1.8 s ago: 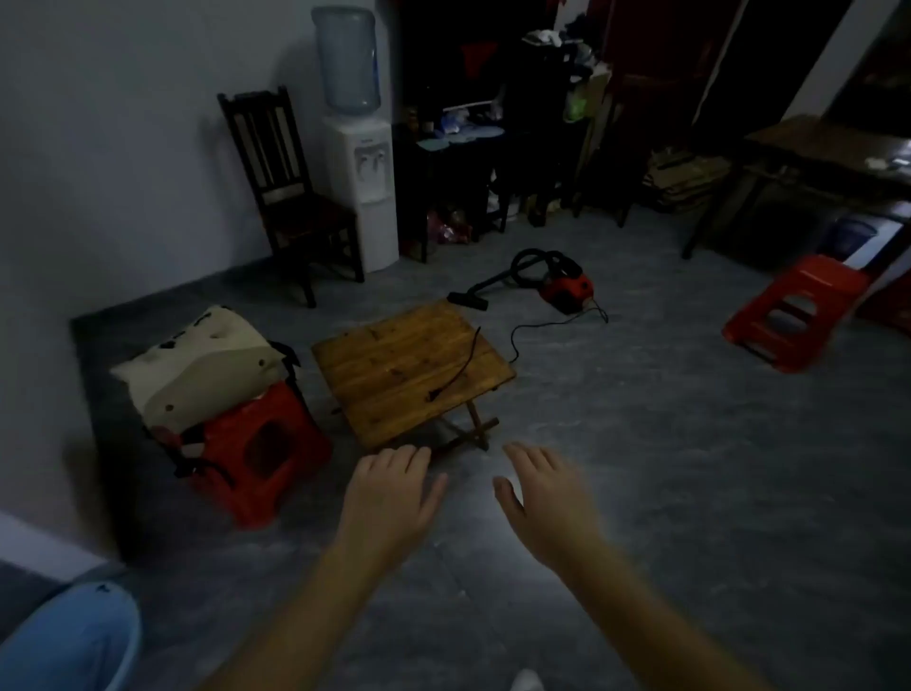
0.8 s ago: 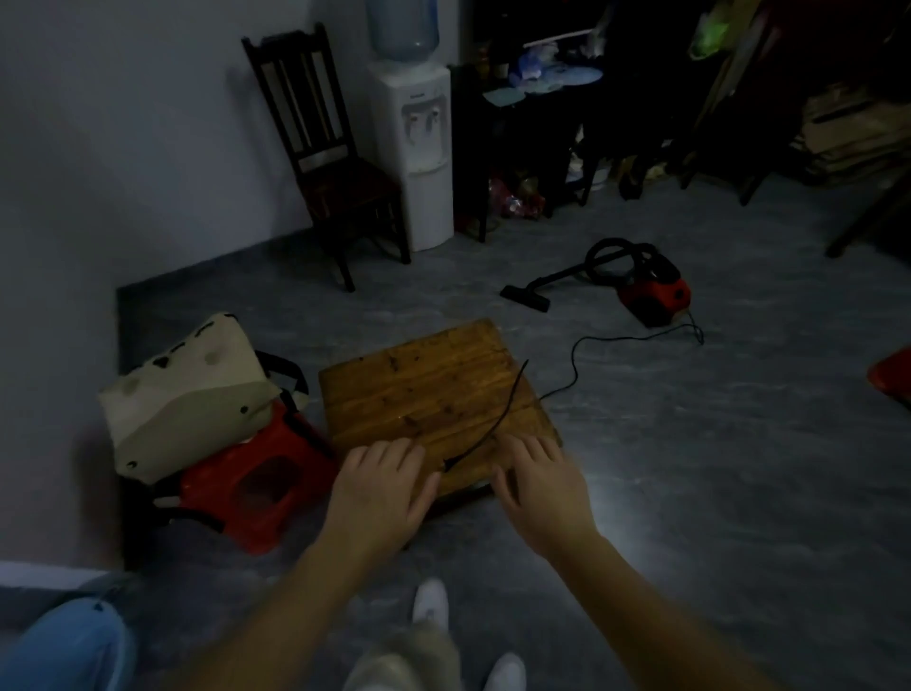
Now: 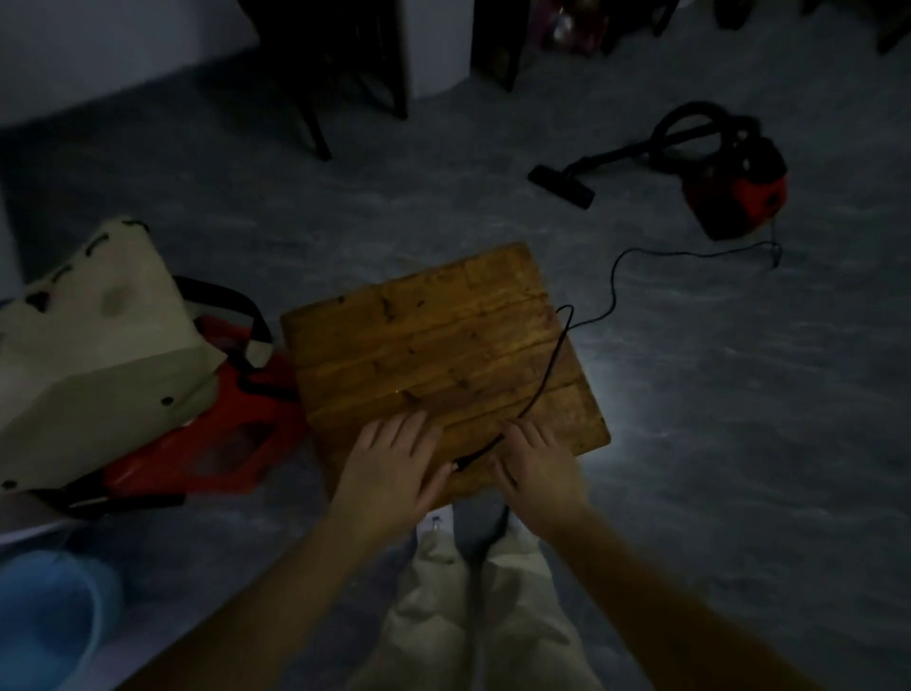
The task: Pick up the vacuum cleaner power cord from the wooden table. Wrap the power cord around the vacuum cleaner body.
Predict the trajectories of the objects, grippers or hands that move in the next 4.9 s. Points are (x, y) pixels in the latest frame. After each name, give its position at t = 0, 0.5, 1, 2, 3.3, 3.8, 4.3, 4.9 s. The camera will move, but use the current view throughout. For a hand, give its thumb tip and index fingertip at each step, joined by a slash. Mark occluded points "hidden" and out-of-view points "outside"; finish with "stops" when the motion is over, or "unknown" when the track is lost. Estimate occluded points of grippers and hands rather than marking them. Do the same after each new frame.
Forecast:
black vacuum power cord: (548, 373) (548, 378) (580, 376) outside outside outside outside outside
left hand: (447, 458)/(432, 434) (436, 457)/(424, 446) (489, 413)/(489, 392) outside outside outside outside outside
right hand: (494, 454)/(500, 441) (475, 451)/(475, 440) (519, 404)/(516, 401) outside outside outside outside outside

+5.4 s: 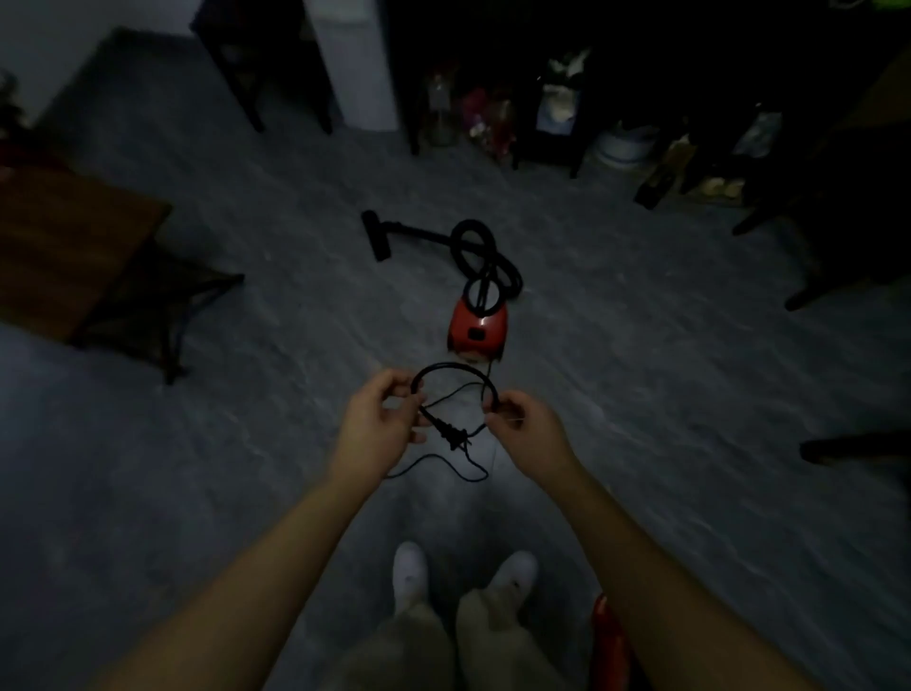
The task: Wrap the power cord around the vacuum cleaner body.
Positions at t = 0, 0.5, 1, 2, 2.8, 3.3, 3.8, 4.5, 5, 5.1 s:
black vacuum power cord: (461, 366) (442, 408) (440, 371) (440, 352) (438, 344) (444, 342) (430, 345) (438, 343) (440, 410) (443, 420)
left hand: (417, 394)/(421, 390) (412, 437)/(412, 433) (429, 407)/(427, 403) (429, 374)/(424, 363) (419, 360)/(423, 356) (423, 362)/(427, 358) (412, 362)/(416, 357) (430, 375)/(422, 365) (443, 383)/(437, 374) (443, 382)/(438, 375)
right hand: (490, 416)/(484, 408) (467, 438)/(461, 432) (464, 402)/(462, 392) (460, 376)/(455, 366) (458, 369)/(460, 358) (466, 367)/(469, 366) (449, 381)/(452, 368) (463, 364)/(468, 354) (449, 384)/(452, 371) (449, 380)/(453, 367)

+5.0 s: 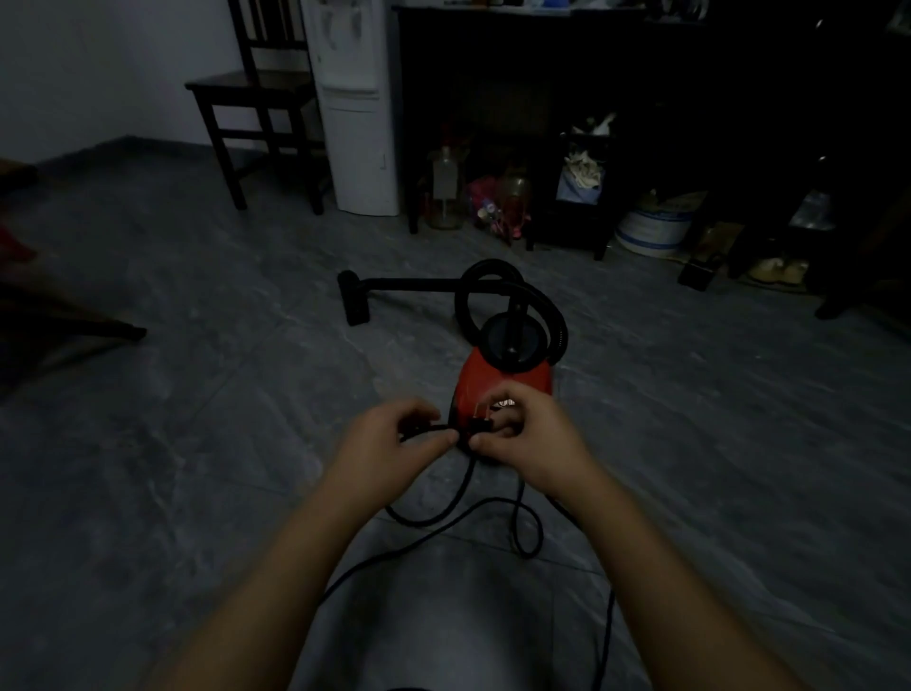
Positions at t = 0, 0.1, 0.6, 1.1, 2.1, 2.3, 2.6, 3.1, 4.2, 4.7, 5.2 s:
black vacuum power cord: (444, 514) (452, 546) (441, 557) (438, 550) (467, 521) (459, 515) (455, 394) (448, 369) (452, 387) (442, 369) (450, 355)
left hand: (457, 434)/(443, 416) (457, 434)/(444, 421) (460, 414)/(452, 412) (451, 419)/(448, 414) (439, 433)/(440, 400) (441, 437)/(448, 429) (432, 405)/(437, 410) (413, 400)/(411, 387) (425, 395)/(417, 401) (410, 384)/(409, 403) (415, 393)/(419, 411)
right hand: (471, 445)/(479, 411) (470, 432)/(481, 401) (458, 446)/(455, 403) (454, 438)/(461, 394) (486, 434)/(471, 428) (475, 429)/(462, 421) (490, 397)/(478, 398) (517, 395)/(501, 389) (500, 397)/(481, 392) (487, 394)/(469, 387) (512, 383)/(498, 373)

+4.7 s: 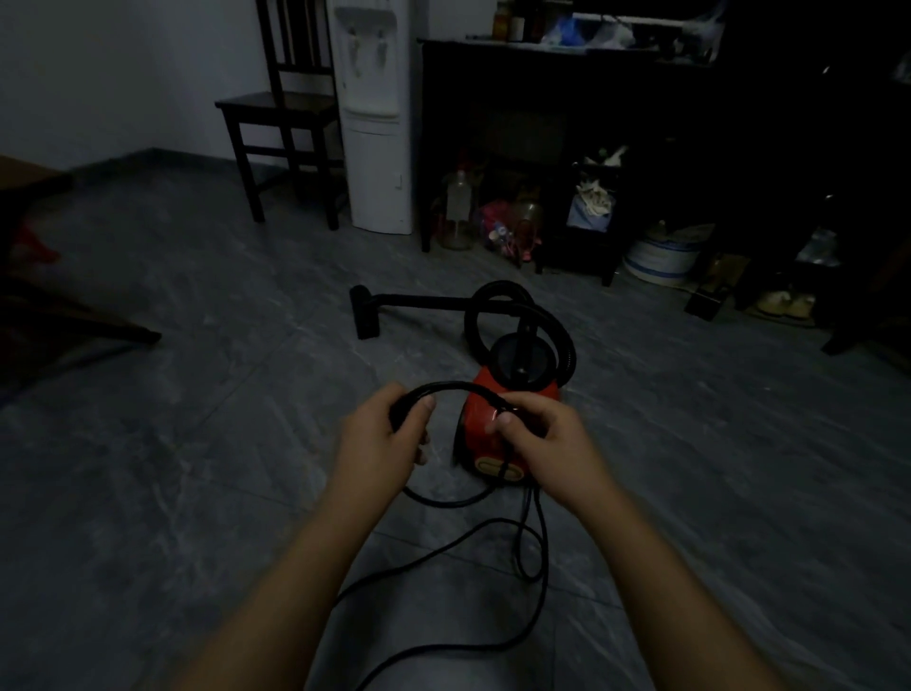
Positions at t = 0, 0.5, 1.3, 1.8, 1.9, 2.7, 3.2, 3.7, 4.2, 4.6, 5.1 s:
black vacuum power cord: (458, 385) (466, 371) (492, 391) (477, 348) (472, 344) (461, 430) (473, 432) (485, 398) (473, 353) (482, 366) (477, 359)
left hand: (426, 398)/(424, 417) (430, 407)/(433, 425) (446, 419)/(455, 417) (415, 391)/(422, 390) (412, 392)/(418, 391) (430, 432)/(424, 400) (445, 437)/(451, 427) (445, 425)/(450, 418) (423, 402)/(422, 397) (430, 432)/(432, 432) (426, 412)/(426, 400)
right hand: (501, 412)/(484, 404) (525, 402)/(512, 391) (540, 417)/(530, 413) (533, 410)/(525, 423) (527, 412)/(518, 425) (493, 445)/(488, 440) (500, 436)/(495, 431) (521, 407)/(513, 401) (527, 414)/(527, 400) (533, 413)/(529, 400) (525, 414)/(523, 402)

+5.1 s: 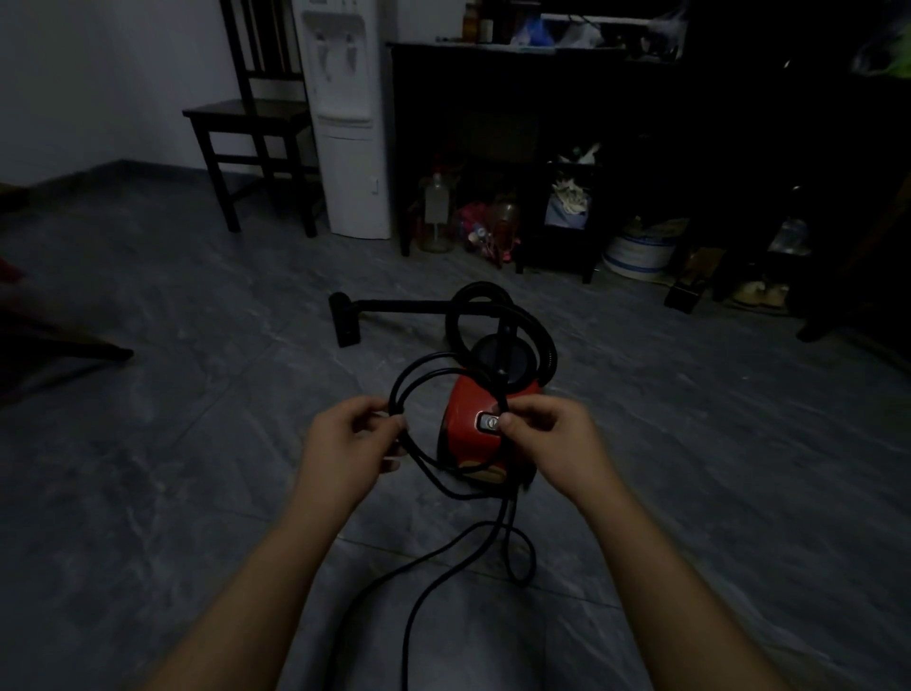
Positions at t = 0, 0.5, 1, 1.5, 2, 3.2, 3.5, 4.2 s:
black vacuum power cord: (450, 363) (458, 394) (449, 416) (457, 388) (419, 340) (409, 301) (411, 301) (437, 331)
left hand: (398, 420)/(399, 408) (403, 421)/(404, 408) (418, 444)/(425, 423) (418, 424)/(420, 412) (370, 388)/(374, 379) (356, 366)/(367, 365) (361, 366)/(373, 365) (386, 384)/(395, 378)
right hand: (500, 417)/(498, 405) (500, 428)/(494, 418) (481, 428)/(473, 416) (501, 408)/(493, 407) (495, 410)/(484, 415) (469, 464)/(467, 483) (472, 465)/(461, 476) (523, 418)/(517, 415)

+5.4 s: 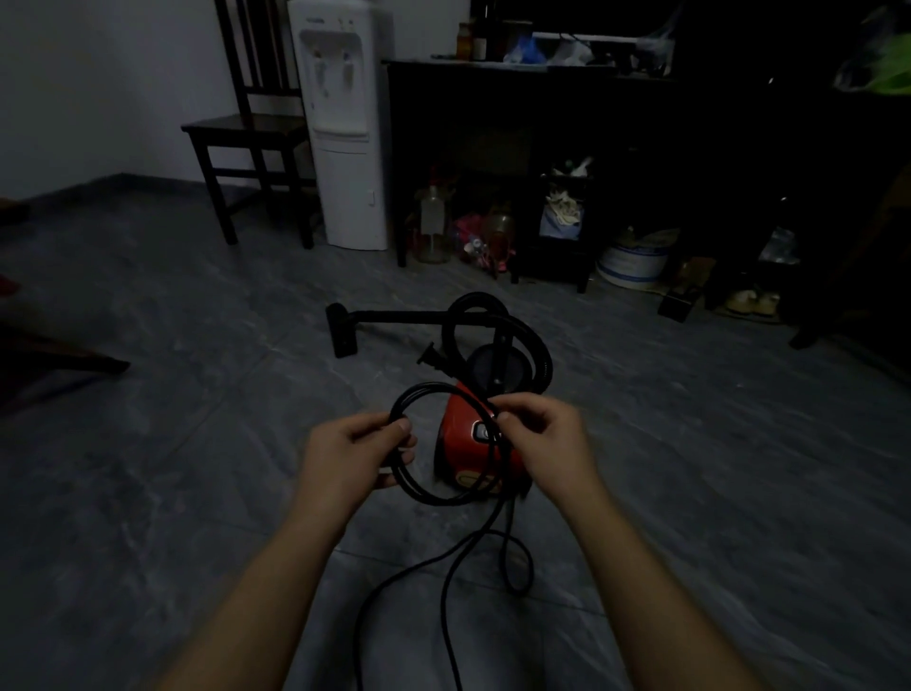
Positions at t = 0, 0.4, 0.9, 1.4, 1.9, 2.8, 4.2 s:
black vacuum power cord: (444, 388) (440, 386) (440, 444) (439, 454) (426, 386) (448, 420) (436, 361)
left hand: (405, 421)/(411, 423) (405, 419)/(412, 419) (411, 432)/(396, 403) (425, 470)/(423, 459) (386, 413)/(378, 415) (412, 447)/(418, 441) (395, 414)/(401, 418)
right hand: (501, 414)/(489, 400) (476, 426)/(473, 402) (472, 451)/(458, 437) (454, 453)/(441, 440) (468, 424)/(466, 406) (486, 430)/(477, 417) (487, 420)/(478, 420)

